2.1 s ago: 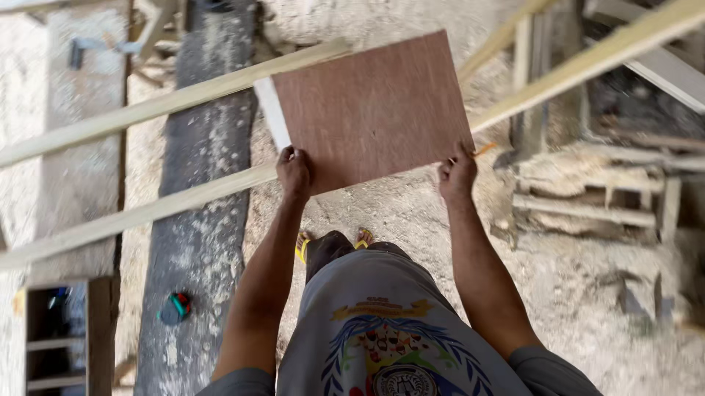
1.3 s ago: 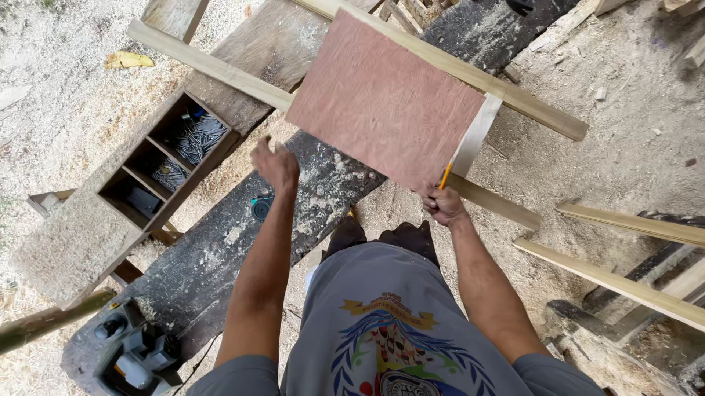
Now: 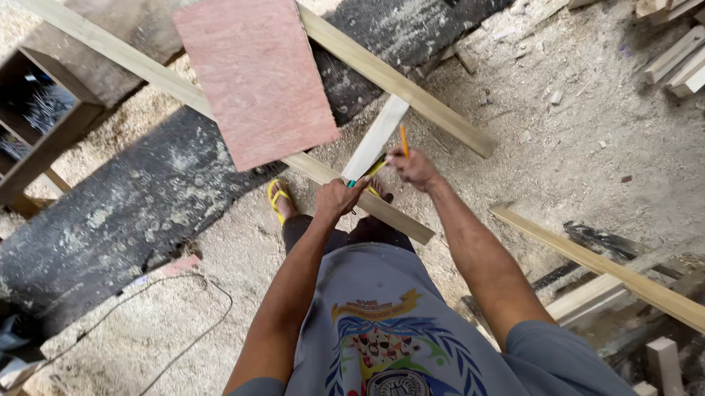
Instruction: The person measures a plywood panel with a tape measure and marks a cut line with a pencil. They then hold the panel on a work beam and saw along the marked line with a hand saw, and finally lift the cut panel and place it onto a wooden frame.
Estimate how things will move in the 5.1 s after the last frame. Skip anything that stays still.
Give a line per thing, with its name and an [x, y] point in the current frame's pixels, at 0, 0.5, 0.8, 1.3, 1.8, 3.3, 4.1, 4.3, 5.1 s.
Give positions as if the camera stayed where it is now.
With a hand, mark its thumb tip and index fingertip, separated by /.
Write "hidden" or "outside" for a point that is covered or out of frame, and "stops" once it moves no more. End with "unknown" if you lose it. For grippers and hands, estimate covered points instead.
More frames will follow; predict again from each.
teal and orange tape measure: [352, 187] [380, 241] [398, 260] [418, 254] [428, 257] [421, 249] [422, 249] [422, 249] [336, 297]
orange pencil: [404, 141] [483, 174] [510, 193] [526, 162] [510, 152] [511, 152] [511, 152] [511, 152] [389, 188]
left hand: [372, 176]/[345, 191] [395, 231]/[369, 236] [415, 246]/[392, 250] [438, 242]/[408, 247] [440, 243]/[414, 246] [430, 238]/[408, 244] [430, 237]/[409, 244] [430, 238]/[409, 243] [338, 282]/[334, 291]
right hand: [379, 153]/[377, 151] [451, 171]/[457, 170] [479, 190]/[479, 186] [492, 169]/[493, 165] [487, 170]/[484, 161] [486, 172]/[488, 163] [488, 173]/[485, 164] [488, 173]/[484, 166] [362, 207]/[367, 205]

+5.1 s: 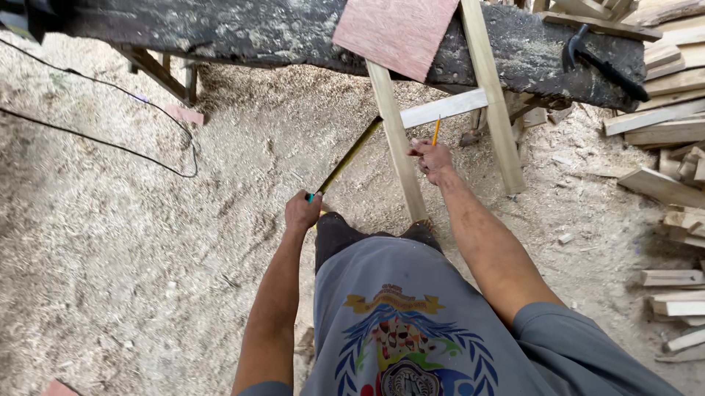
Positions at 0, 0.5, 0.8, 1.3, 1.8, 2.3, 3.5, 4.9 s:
reddish plywood panel: [397, 27] [397, 27] outside [402, 3] [374, 21] [378, 23] [358, 10] [358, 10]
teal and orange tape measure: [311, 200] [301, 140] [302, 104] [307, 31] [328, 17] [331, 27] [311, 35] [308, 38]
orange pencil: [436, 132] [405, 98] [452, 55] [436, 58] [360, 76] [419, 39] [377, 8] [339, 5]
left hand: [324, 188]/[312, 198] [312, 121]/[301, 133] [319, 82]/[307, 97] [332, 10]/[314, 18] [341, 4]/[332, 23] [345, 14]/[329, 21] [326, 22]/[306, 31] [323, 26]/[301, 37]
right hand: [405, 130]/[408, 134] [377, 92]/[382, 92] [426, 40]/[445, 46] [420, 50]/[425, 52] [336, 70]/[340, 83] [413, 22]/[407, 43] outside outside

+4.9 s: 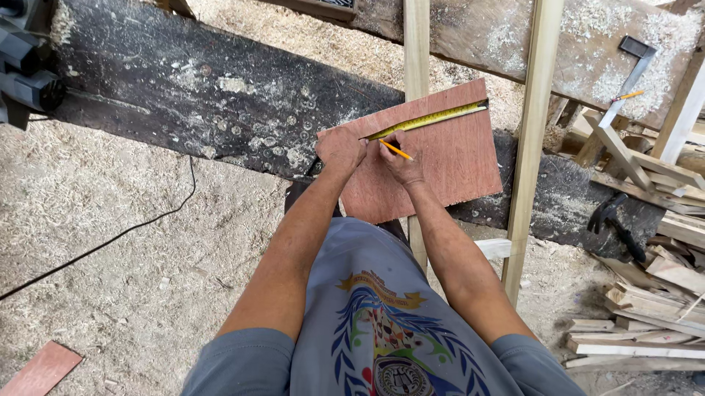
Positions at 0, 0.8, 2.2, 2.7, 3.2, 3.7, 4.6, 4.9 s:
teal and orange tape measure: [350, 145] [350, 144] [351, 146] [379, 196] [384, 203] stops
orange pencil: [397, 151] [398, 149] [413, 163] [432, 203] [434, 200] [420, 207] stops
left hand: [369, 139]/[342, 137] [370, 140]/[342, 138] [371, 141]/[341, 136] [393, 186]/[372, 187] [393, 195]/[383, 194] [391, 191]/[381, 189] [394, 192]/[380, 192] [393, 193]/[379, 195]
right hand: [373, 137]/[382, 131] [373, 134]/[382, 131] [394, 151]/[399, 148] [413, 188]/[420, 186] [410, 191]/[418, 187] [397, 199]/[406, 193] stops

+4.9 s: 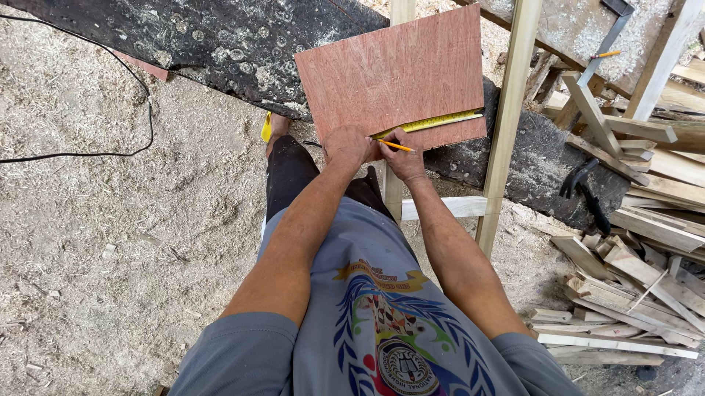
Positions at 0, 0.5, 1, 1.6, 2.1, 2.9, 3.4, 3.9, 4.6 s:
reddish plywood panel: [393, 85] [393, 85] [396, 92] [397, 95] [417, 126] [376, 364] outside outside outside
teal and orange tape measure: [357, 142] [359, 142] [352, 122] [291, 54] [289, 47] hidden hidden hidden hidden
orange pencil: [397, 146] [393, 140] [379, 128] [348, 148] [385, 219] outside outside outside outside
left hand: [370, 139]/[355, 143] [373, 134]/[362, 134] [389, 116]/[354, 113] [318, 62]/[309, 33] [383, 115]/[379, 105] [337, 344]/[335, 344] [298, 379]/[292, 371] outside outside
right hand: [371, 134]/[381, 132] [373, 133]/[384, 131] [369, 131]/[372, 124] [337, 115]/[322, 131] [384, 187]/[387, 190] [298, 384]/[293, 383] outside outside outside

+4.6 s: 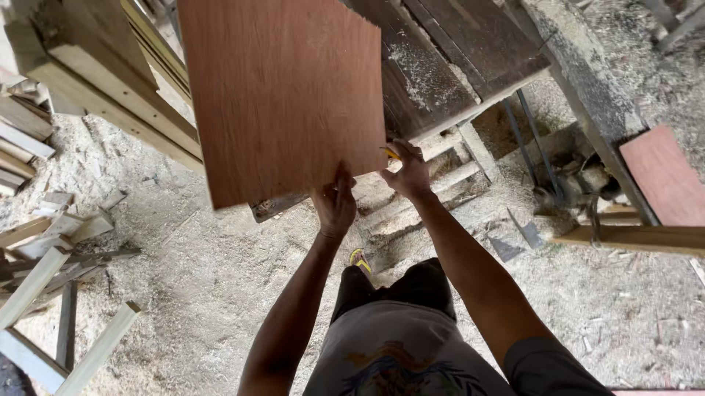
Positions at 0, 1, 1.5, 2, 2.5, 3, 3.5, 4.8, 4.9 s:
reddish plywood panel: [286, 97] [424, 101] [415, 103] [421, 100] stops
orange pencil: [390, 153] [593, 120] [563, 143] [489, 158] [482, 164] [474, 152] stops
hand saw with wooden handle: hidden [508, 75] [484, 88] [433, 110] [432, 113] [431, 116] [434, 119] stops
left hand: [343, 170]/[347, 166] [425, 144]/[437, 146] [443, 139]/[456, 159] [439, 114]/[418, 90] [434, 117]/[415, 94] stops
right hand: [375, 168]/[382, 137] [567, 109]/[561, 116] [534, 145]/[522, 134] [469, 166]/[458, 161] [471, 184]/[466, 178] [463, 163]/[456, 161] [463, 167]/[451, 151] stops

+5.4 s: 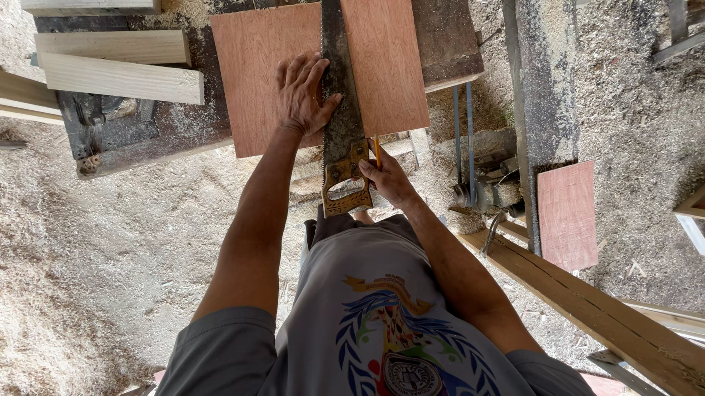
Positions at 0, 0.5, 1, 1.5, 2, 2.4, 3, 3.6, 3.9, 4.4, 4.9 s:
orange pencil: [378, 152] [376, 153] [376, 154] [376, 152] [376, 153] [377, 151] [376, 150] [377, 150] [377, 150] [377, 151] [397, 150]
right hand: [362, 162]/[364, 139] [361, 162]/[365, 141] [359, 162]/[366, 139] [358, 162]/[358, 143] [359, 162]/[363, 138] [360, 161]/[366, 137] [360, 162]/[360, 140] [363, 161]/[364, 137] [361, 160]/[364, 138] [361, 163]/[366, 139] [386, 144]/[379, 148]

